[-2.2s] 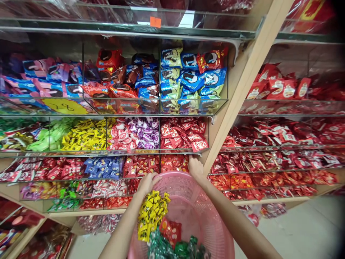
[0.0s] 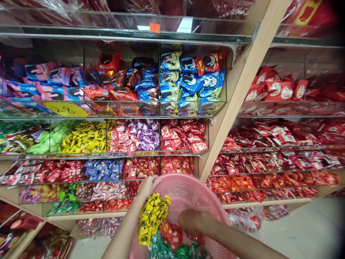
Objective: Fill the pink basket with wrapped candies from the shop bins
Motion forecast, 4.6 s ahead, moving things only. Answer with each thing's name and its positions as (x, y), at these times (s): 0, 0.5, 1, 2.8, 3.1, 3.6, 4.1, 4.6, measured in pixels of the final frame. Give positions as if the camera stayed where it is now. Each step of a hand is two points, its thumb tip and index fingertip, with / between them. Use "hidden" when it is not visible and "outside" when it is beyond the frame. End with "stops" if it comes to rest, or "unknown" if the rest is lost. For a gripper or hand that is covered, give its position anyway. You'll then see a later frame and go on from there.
right hand: (186, 234)/(186, 234) (174, 169)/(173, 169) (168, 163)/(172, 164) (194, 241)/(189, 236) (182, 201)/(180, 201) (169, 170)/(171, 167) (171, 168)/(171, 162) (181, 168)/(179, 163)

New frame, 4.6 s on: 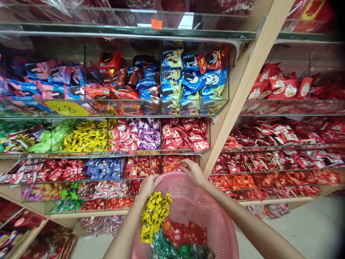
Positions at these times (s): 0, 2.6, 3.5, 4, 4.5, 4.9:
red candy packet: (180, 167) (201, 234) stops
red candy packet: hidden hidden (179, 208) (180, 215) (175, 217) (175, 217)
right hand: (182, 166)/(180, 162) (193, 161)/(192, 161) (185, 203)/(190, 206) (188, 208)/(192, 210) (178, 187)/(182, 188) (184, 164)/(187, 163)

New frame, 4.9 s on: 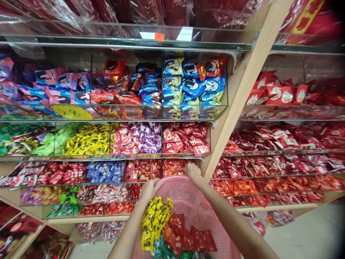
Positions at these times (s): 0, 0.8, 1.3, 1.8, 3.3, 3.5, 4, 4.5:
pink plastic basket: (185, 225) (185, 227) (185, 227) (185, 227) (185, 228) (185, 228) (184, 228) (185, 232)
red and gold candy packet: hidden hidden (186, 168) (184, 169) (187, 169) (187, 169) (184, 173) (178, 181)
right hand: (185, 168)/(188, 167) (187, 170)/(189, 165) (186, 169)/(187, 161) (184, 171)/(187, 163) (184, 172)/(184, 168) (185, 172)/(185, 169) (187, 168)/(185, 168) (178, 177)/(178, 174)

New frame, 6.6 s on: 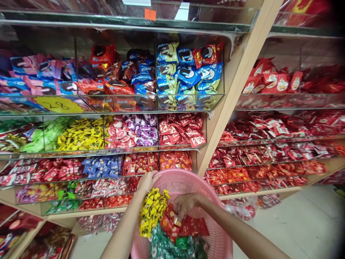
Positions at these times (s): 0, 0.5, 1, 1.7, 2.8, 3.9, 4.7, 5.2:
red and gold candy packet: (177, 219) (176, 206) (153, 174) (143, 165) hidden hidden hidden hidden
red candy packet: hidden hidden hidden hidden hidden (172, 172) (182, 198) (184, 210)
right hand: (180, 227)/(181, 219) (180, 208)/(179, 203) (157, 176)/(156, 173) (142, 165)/(142, 160) (176, 154)/(180, 151) (173, 178)/(171, 162) (183, 197)/(178, 191) unknown

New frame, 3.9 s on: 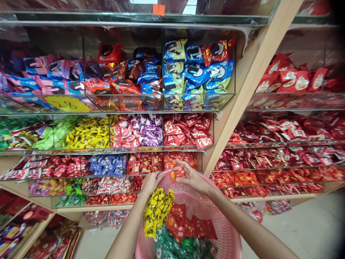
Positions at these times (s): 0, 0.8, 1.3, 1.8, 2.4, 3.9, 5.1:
red candy packet: (177, 173) (186, 200) (188, 212) (190, 217) stops
right hand: (177, 179)/(175, 163) (187, 199)/(182, 193) unknown

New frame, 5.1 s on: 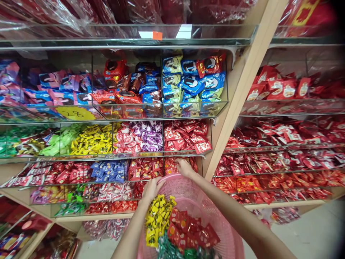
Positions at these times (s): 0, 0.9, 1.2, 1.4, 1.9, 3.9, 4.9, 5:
red candy packet: hidden hidden hidden (179, 168) (177, 183) (191, 226) stops
right hand: (178, 166)/(174, 162) (180, 169)/(178, 171) (179, 166)/(178, 168) (180, 165)/(178, 166) (185, 177)/(184, 178) (193, 163)/(187, 157) (188, 169)/(185, 162) (189, 169)/(185, 162)

